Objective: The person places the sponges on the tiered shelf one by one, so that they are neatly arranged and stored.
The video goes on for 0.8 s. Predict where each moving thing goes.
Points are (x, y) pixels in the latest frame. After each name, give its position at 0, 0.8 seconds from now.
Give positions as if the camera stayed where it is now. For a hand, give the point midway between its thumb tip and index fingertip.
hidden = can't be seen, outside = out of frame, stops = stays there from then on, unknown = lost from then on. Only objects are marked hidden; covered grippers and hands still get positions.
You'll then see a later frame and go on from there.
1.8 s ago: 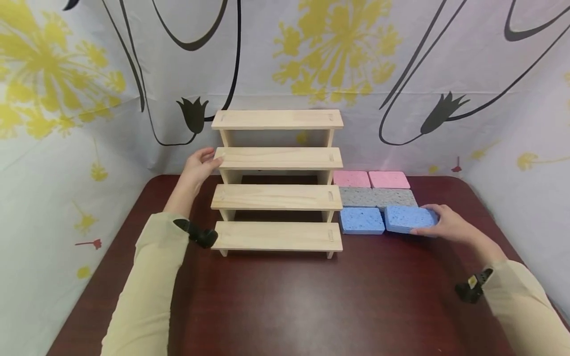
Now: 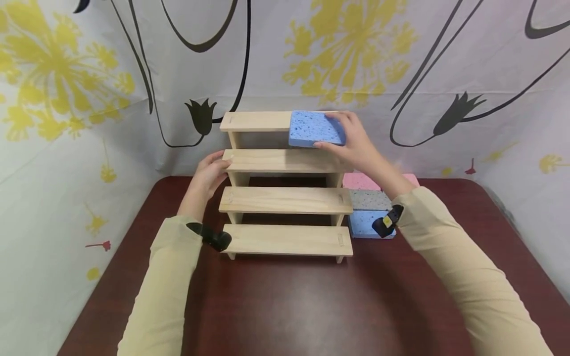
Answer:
blue sponge: (317, 129) (279, 120)
right hand: (326, 130) (288, 121)

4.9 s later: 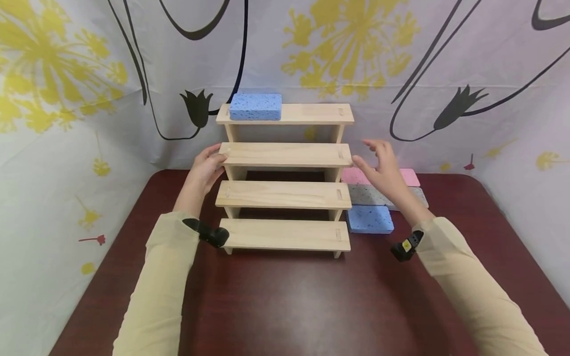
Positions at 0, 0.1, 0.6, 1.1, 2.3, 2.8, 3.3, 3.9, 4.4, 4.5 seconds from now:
blue sponge: (370, 219) (370, 219) (370, 219) (369, 220) (375, 202) (378, 164) (358, 133) (329, 109) (321, 100) (321, 101)
right hand: (363, 150) (364, 158) (373, 199) (374, 223) (384, 199) (390, 162) (365, 129) (332, 105) (316, 99) (314, 100)

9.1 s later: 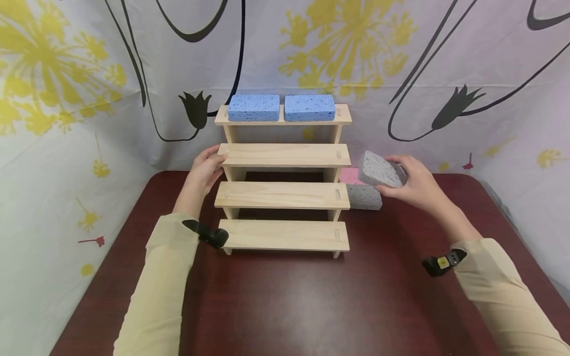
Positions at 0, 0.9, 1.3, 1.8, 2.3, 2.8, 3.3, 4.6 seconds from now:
gray sponge: (382, 172) (324, 153) (302, 148) (281, 149) (262, 147) (254, 149) stops
right hand: (386, 174) (328, 156) (306, 150) (284, 149) (261, 147) (256, 151) (257, 151) (350, 161)

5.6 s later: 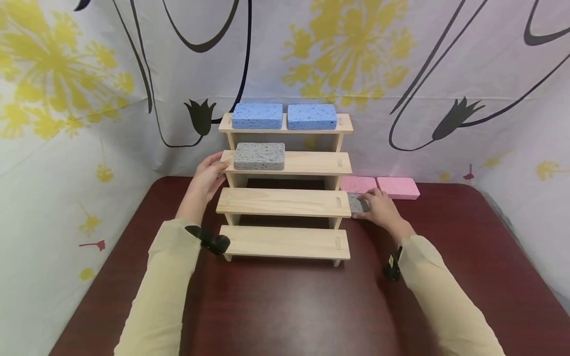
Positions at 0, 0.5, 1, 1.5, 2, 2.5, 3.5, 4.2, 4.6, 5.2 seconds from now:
gray sponge: (361, 205) (363, 209) (368, 214) (377, 197) (374, 174) (356, 159) (312, 158) stops
right hand: (362, 208) (366, 210) (373, 213) (385, 195) (384, 174) (363, 160) (313, 157) (343, 163) (378, 181) (401, 189)

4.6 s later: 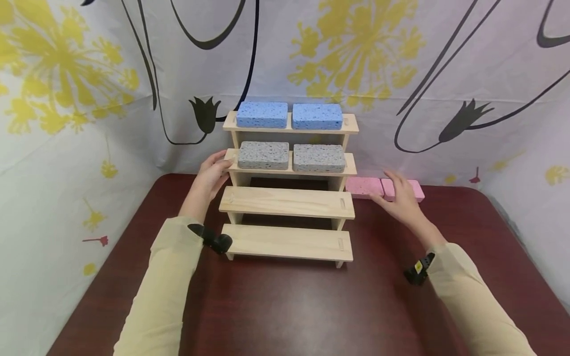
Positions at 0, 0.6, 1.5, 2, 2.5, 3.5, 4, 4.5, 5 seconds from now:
pink sponge: (405, 189) (399, 190) (400, 202) (402, 211) (395, 217) (378, 204) (351, 200) (320, 197) (288, 193)
right hand: (382, 182) (406, 192) (408, 207) (409, 217) (403, 219) (385, 206) (357, 204) (324, 199) (291, 195)

